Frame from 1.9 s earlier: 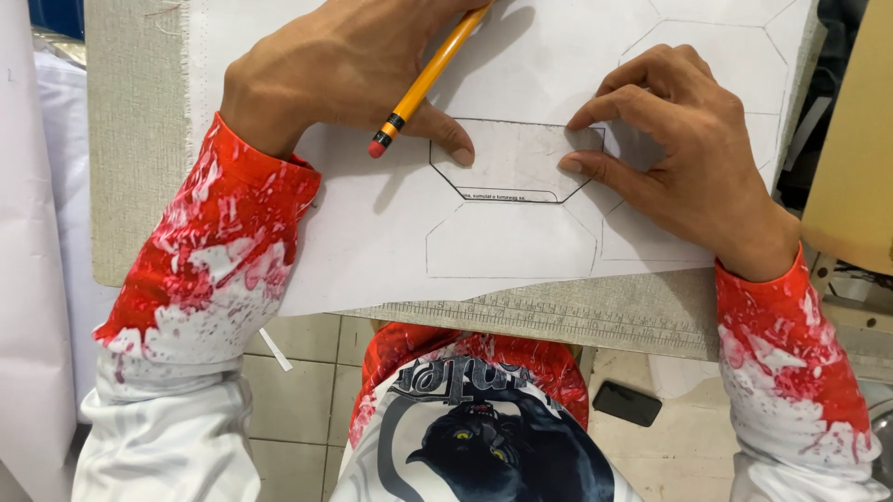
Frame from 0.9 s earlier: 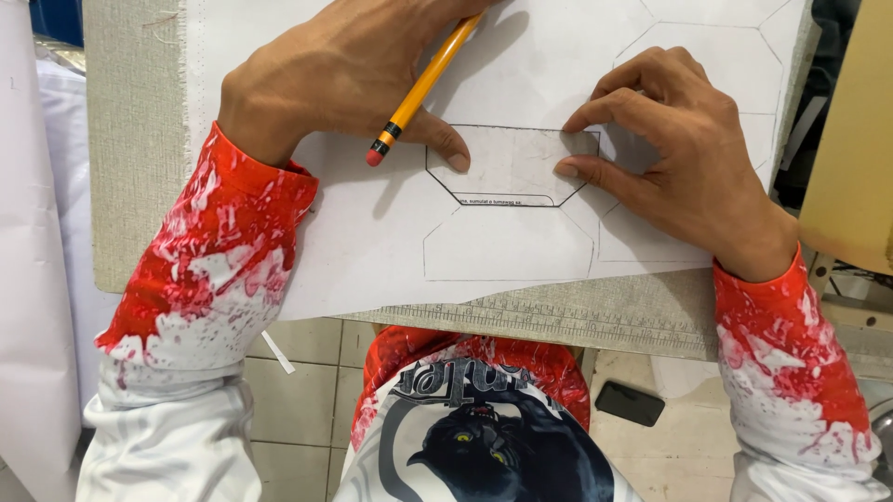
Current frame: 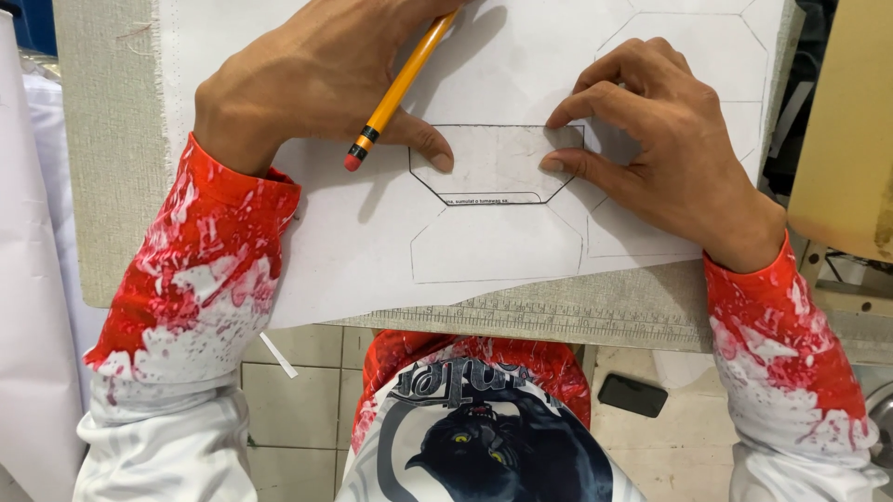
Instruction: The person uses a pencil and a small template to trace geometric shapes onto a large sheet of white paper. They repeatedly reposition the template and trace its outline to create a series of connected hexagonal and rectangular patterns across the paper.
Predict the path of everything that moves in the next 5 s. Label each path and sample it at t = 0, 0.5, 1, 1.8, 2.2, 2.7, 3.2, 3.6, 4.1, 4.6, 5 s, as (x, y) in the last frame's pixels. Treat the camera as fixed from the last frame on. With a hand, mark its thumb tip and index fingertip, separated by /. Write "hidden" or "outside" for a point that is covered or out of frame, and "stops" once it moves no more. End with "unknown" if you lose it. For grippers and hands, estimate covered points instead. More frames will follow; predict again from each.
right hand: (539, 160)/(558, 121) (539, 159)/(557, 121) (537, 158)/(557, 122) (536, 161)/(558, 120) (536, 160)/(557, 120) (536, 161)/(558, 121) (537, 162)/(558, 120) (537, 162)/(556, 121) (537, 161)/(558, 121) (547, 153)/(492, 173) (556, 168)/(499, 189)

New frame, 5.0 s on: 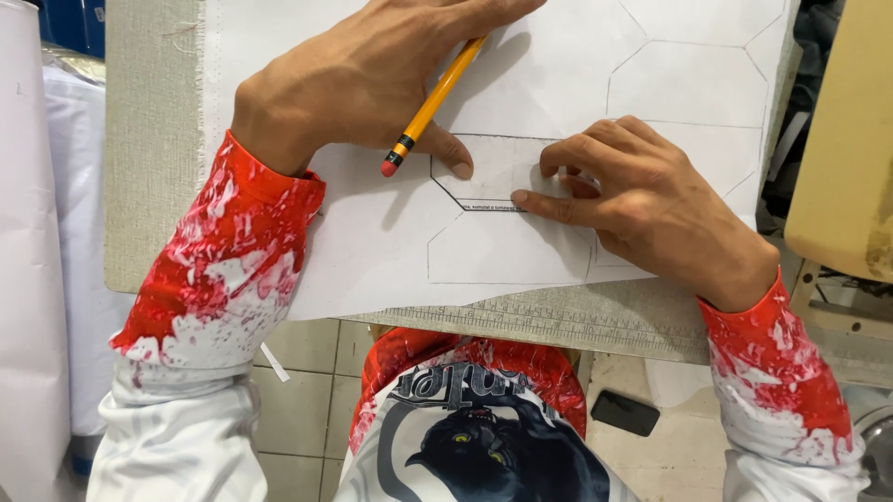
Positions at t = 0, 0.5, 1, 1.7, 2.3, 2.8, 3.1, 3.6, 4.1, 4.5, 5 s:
yellow pencil with red eraser: (440, 93) (469, 89) (516, 142) (552, 166) (602, 187) stops
left hand: (466, 181)/(536, 2) (474, 180)/(547, 15) (493, 175)/(551, 25) (497, 185)/(527, 180) (491, 185)/(530, 170) (491, 184)/(524, 175) (476, 186)/(524, 186) (501, 233)/(560, 189) (501, 226)/(561, 195) (440, 209)/(529, 183) (455, 205)/(530, 193)
right hand: (569, 179)/(515, 196) (567, 185)/(508, 205) (565, 190)/(505, 216) (556, 190)/(548, 183) (606, 195)/(604, 178) (573, 185)/(565, 164) (573, 183)/(566, 164) (580, 178)/(569, 167) stops

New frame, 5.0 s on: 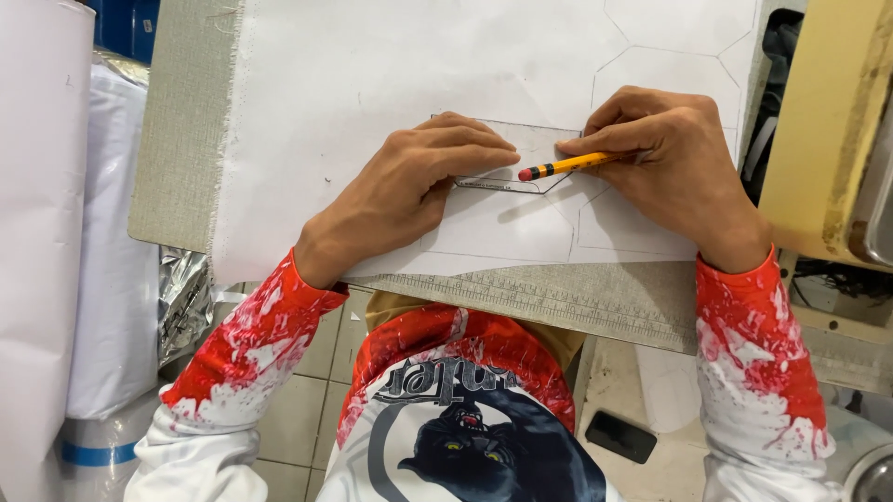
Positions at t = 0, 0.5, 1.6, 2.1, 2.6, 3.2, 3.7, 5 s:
yellow pencil with red eraser: (586, 160) (581, 161) (588, 161) (594, 158) (586, 160) (727, 68) (645, 89) (547, 92)
left hand: (453, 173)/(520, 160) (471, 187)/(538, 186) (570, 273)/(564, 172) (569, 270)/(556, 175) (570, 277)/(558, 173) (561, 275)/(546, 171) (571, 271)/(556, 168) (572, 269)/(552, 175)
right hand: (567, 157)/(558, 140) (569, 154)/(559, 141) (567, 159)/(558, 141) (571, 160)/(558, 141) (577, 166)/(562, 144) (690, 46)/(652, 84) (569, 95)/(571, 79) (481, 106)/(479, 97)

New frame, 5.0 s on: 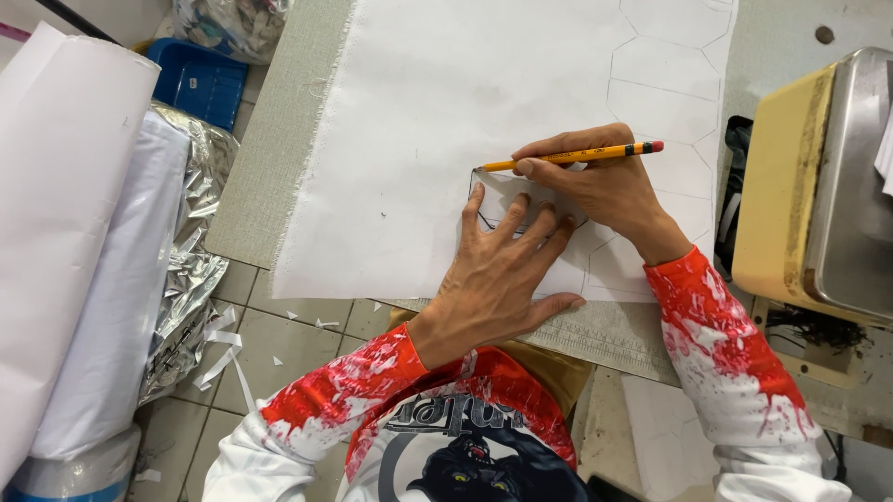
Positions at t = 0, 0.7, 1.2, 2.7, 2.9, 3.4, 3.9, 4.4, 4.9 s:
yellow pencil with red eraser: (569, 156) (617, 160) (690, 185) (672, 271) (687, 261) (627, 231) (618, 232) (621, 231) (698, 239)
small six-sided template with black outline: (527, 204) (530, 206) (532, 205) (530, 204) (530, 203) (533, 202) (545, 211) stops
left hand: (585, 298)/(568, 221) (585, 299)/(569, 219) (587, 300)/(571, 219) (587, 298)/(570, 218) (587, 298)/(569, 218) (584, 288)/(579, 212) (536, 203)/(542, 223) (540, 217)/(550, 238) (559, 230)/(542, 234)
right hand: (517, 163)/(514, 156) (555, 166)/(557, 160) (624, 182)/(627, 178) (621, 239)/(620, 235) (638, 220)/(640, 208) (598, 216)/(587, 204) (592, 217)/(583, 204) (599, 215)/(588, 202) (636, 229)/(626, 225)

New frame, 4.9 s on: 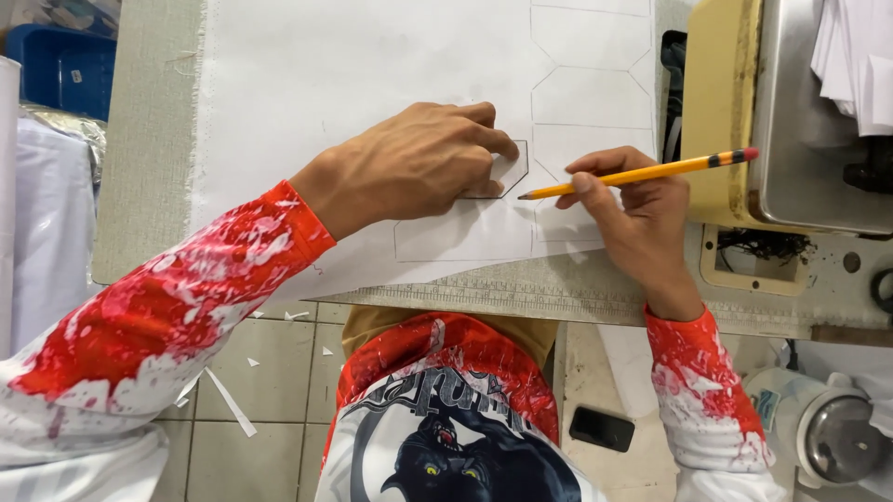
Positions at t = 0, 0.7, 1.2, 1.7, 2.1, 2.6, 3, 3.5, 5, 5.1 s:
yellow pencil with red eraser: (639, 174) (621, 172) (618, 174) (626, 168) (616, 176) (602, 219) (620, 179) (604, 180) (471, 185) (454, 192)
small six-sided template with black outline: (483, 169) (483, 169) (483, 169) (484, 170) (483, 169) (483, 170) (483, 169) (482, 170) (456, 171) (456, 170)
left hand: (496, 187)/(480, 193) (502, 191)/(471, 194) (501, 189)/(472, 193) (501, 190)/(475, 191) (499, 191)/(476, 192) (467, 182)/(490, 199) (475, 187)/(489, 196) (465, 192)/(490, 197) (424, 171)/(452, 134) (430, 171)/(449, 135)
right hand: (575, 174)/(565, 170) (554, 173)/(556, 174) (549, 176)/(549, 176) (553, 170)/(554, 170) (549, 178)/(548, 178) (541, 208)/(539, 205) (578, 156)/(574, 145) (563, 159)/(549, 139) (489, 178)/(487, 183) (488, 178)/(470, 183)

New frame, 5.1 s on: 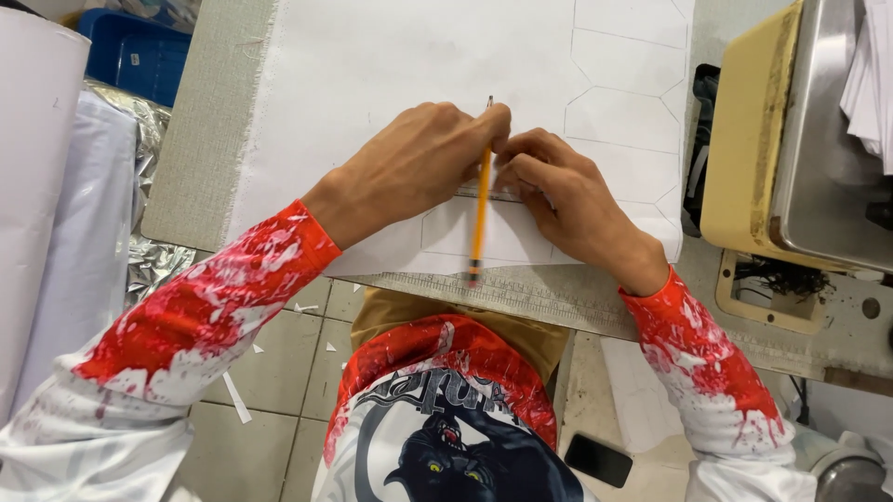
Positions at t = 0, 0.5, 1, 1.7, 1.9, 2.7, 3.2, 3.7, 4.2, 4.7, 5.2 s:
yellow pencil with red eraser: (483, 192) (342, 174) (373, 204) (401, 206) (400, 210) (396, 229) (394, 231) (427, 260) (426, 262) (419, 252) (344, 177)
left hand: (463, 170)/(485, 138) (410, 117)/(387, 113) (408, 162)/(404, 158) (424, 162)/(415, 164) (423, 166)/(414, 171) (424, 185)/(413, 190) (424, 190)/(413, 195) (441, 216)/(430, 221) (441, 226)/(437, 230) (441, 207)/(433, 211) (397, 164)/(385, 127)
right hand: (516, 183)/(500, 185) (523, 185)/(461, 183) (497, 186)/(459, 185) (499, 182)/(460, 185) (498, 184)/(461, 187) (491, 185)/(459, 187) (488, 186)/(457, 187) (492, 186)/(457, 186) stops

